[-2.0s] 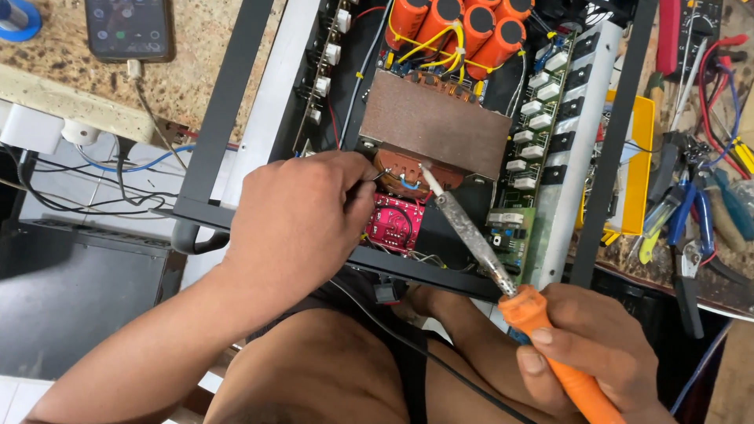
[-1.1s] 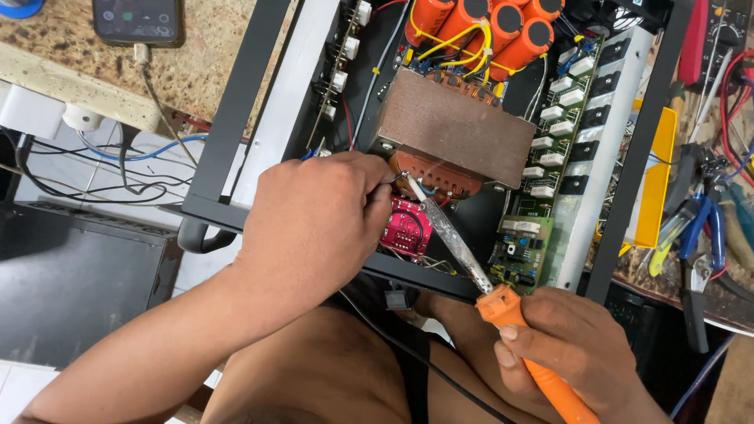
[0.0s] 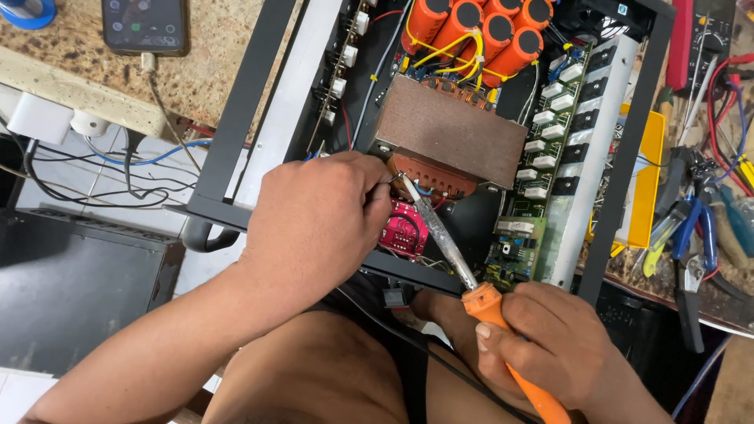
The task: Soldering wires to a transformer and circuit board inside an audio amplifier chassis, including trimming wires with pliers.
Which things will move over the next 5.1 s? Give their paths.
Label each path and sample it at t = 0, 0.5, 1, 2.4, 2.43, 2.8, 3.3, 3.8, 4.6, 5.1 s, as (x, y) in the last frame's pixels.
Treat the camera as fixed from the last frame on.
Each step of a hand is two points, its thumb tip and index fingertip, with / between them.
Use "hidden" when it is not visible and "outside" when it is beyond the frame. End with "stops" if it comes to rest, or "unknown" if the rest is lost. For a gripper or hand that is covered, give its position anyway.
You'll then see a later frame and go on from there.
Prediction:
orange-handled soldering iron: (479, 297) (498, 293) (497, 294) (500, 294) (503, 295) (544, 304) (568, 301) (568, 298) (577, 298) (577, 299)
left hand: (374, 189)/(363, 208) (373, 191)/(361, 211) (375, 188)/(366, 209) (375, 186)/(366, 207) (375, 186)/(365, 207) (378, 189)/(365, 211) (378, 191)/(363, 213) (377, 191)/(364, 211) (381, 188)/(360, 208) (384, 190)/(368, 181)
right hand: (487, 333)/(489, 330) (509, 331)/(508, 324) (508, 326)/(508, 323) (512, 329)/(514, 324) (514, 331)/(518, 326) (560, 342)/(553, 299) (588, 336)/(556, 314) (587, 336)/(555, 316) (574, 350)/(601, 329) (573, 350)/(598, 332)

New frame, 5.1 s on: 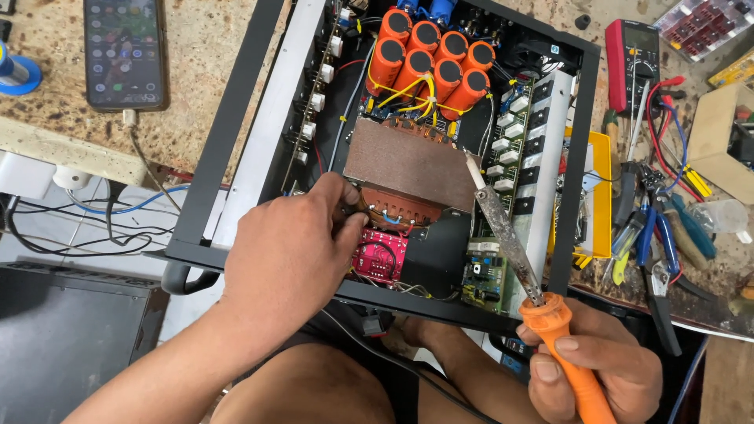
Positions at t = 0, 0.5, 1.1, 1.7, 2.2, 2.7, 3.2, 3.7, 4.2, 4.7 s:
orange-handled soldering iron: (542, 309) (546, 305) (283, 248) outside outside hidden hidden hidden hidden hidden
short black wire: (385, 246) (385, 246) (385, 247) (384, 247) (384, 247) (384, 247) (391, 241) (393, 235) stops
left hand: (356, 220)/(341, 212) (340, 215)/(335, 204) outside/(311, 374) outside outside (314, 234)/(416, 95) (337, 237)/(429, 156) (355, 240)/(431, 148) (356, 228)/(418, 149) (347, 215)/(424, 168)
right hand: (544, 358)/(563, 338) (551, 351)/(559, 323) (303, 379)/(299, 283) (434, 338)/(446, 267) (535, 295)/(578, 231) (475, 266)/(455, 249) (436, 271)/(395, 263) (442, 272)/(406, 267) (449, 261)/(411, 250) (440, 266)/(401, 246)

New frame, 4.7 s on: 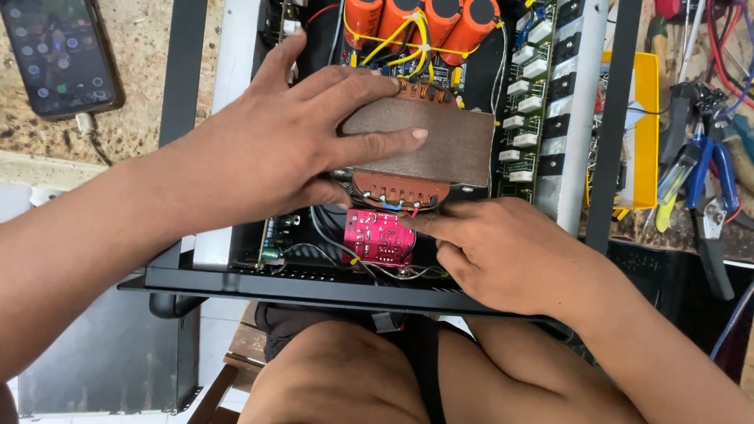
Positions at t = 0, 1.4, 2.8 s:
left hand: (334, 200)/(415, 134) (361, 180)/(414, 121) (361, 146)/(406, 118)
right hand: (449, 243)/(403, 223) (447, 240)/(411, 221) (435, 233)/(421, 235)

